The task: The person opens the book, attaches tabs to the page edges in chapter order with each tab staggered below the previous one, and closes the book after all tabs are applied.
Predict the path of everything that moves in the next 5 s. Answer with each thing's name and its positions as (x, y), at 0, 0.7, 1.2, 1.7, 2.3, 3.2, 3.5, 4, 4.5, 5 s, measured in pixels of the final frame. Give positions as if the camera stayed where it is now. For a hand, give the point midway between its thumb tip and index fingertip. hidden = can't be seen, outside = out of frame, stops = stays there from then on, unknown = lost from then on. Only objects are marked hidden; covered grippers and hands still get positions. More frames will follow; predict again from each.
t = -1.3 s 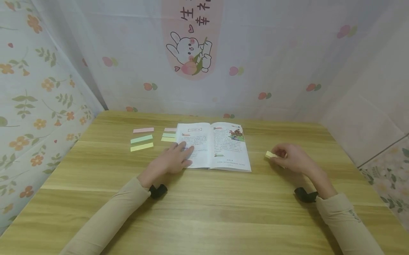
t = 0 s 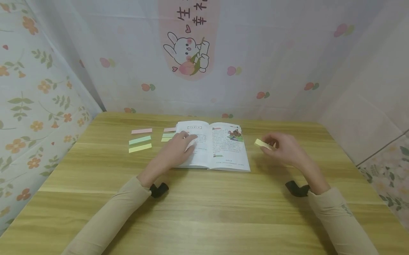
yellow sticky tab pad: (264, 145) (253, 138) (244, 137) (234, 135) (230, 134) (229, 133) (228, 132) (227, 133) (226, 134) (223, 132)
left hand: (198, 142) (208, 136) (218, 136) (225, 136) (225, 138) (222, 136) (222, 136) (220, 136) (219, 136) (217, 134)
right hand: (265, 147) (252, 140) (241, 139) (232, 137) (229, 138) (235, 134) (237, 133) (240, 135) (239, 133) (244, 130)

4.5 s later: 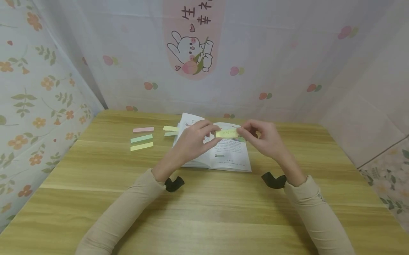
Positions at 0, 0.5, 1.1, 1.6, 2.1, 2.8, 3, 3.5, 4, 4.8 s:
yellow sticky tab pad: (229, 134) (226, 132) (223, 130) (216, 130) (206, 132) (189, 133) (185, 134) (176, 137) (169, 139) (161, 143)
left hand: (222, 135) (219, 134) (217, 130) (209, 132) (200, 134) (182, 135) (178, 136) (169, 139) (162, 142) (155, 145)
right hand: (242, 134) (247, 130) stops

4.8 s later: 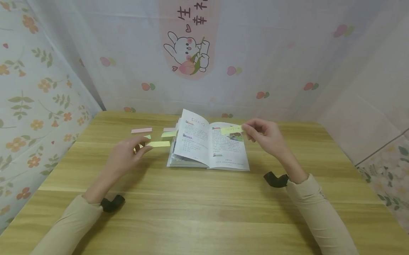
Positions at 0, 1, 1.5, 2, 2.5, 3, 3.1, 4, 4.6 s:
yellow sticky tab pad: (158, 144) (148, 153) (142, 155) stops
left hand: (152, 146) (141, 155) (135, 159) (134, 161) (135, 161) (135, 151) (138, 148) (158, 133) (176, 129)

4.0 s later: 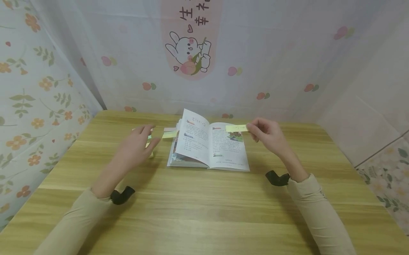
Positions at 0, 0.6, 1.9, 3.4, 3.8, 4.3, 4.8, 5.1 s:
single yellow sticky tab: (237, 128) (238, 128) (244, 137) (249, 145) (249, 147) (249, 149) stops
left hand: (158, 133) (177, 129) (210, 132) (238, 145) (240, 145) (241, 148) (243, 152) (242, 155)
right hand: (251, 130) (251, 131) (256, 138) (261, 146) (261, 148) (260, 149) stops

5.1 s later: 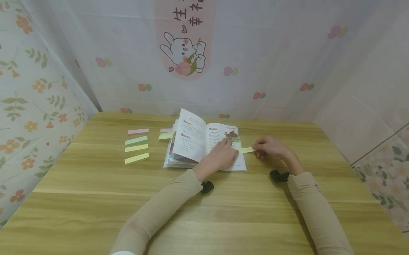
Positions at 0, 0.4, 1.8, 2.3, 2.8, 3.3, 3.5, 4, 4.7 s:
right hand: (257, 151) (257, 151) (243, 152) (243, 151) (244, 151) (243, 151) (243, 151) (239, 143) (230, 139)

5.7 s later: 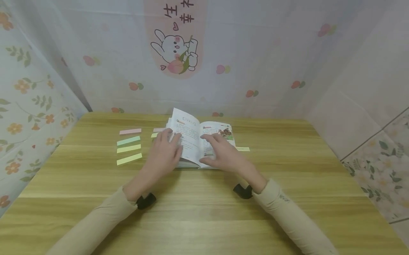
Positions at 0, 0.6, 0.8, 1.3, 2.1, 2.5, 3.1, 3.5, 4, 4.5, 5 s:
illustrated book with blue cover: (200, 144) (200, 144) (200, 144) (200, 144) (200, 144) (200, 143) (199, 142) (201, 141) (205, 141) (208, 141) (211, 141)
left hand: (182, 141) (172, 146) (169, 149) (166, 157) (163, 160) (164, 151) (169, 143) (181, 136) (193, 133) (203, 134) (204, 134)
right hand: (202, 149) (190, 157) (188, 157) (188, 158) (190, 159) (190, 160) (186, 151) (187, 143) (193, 135) (200, 132) (212, 132)

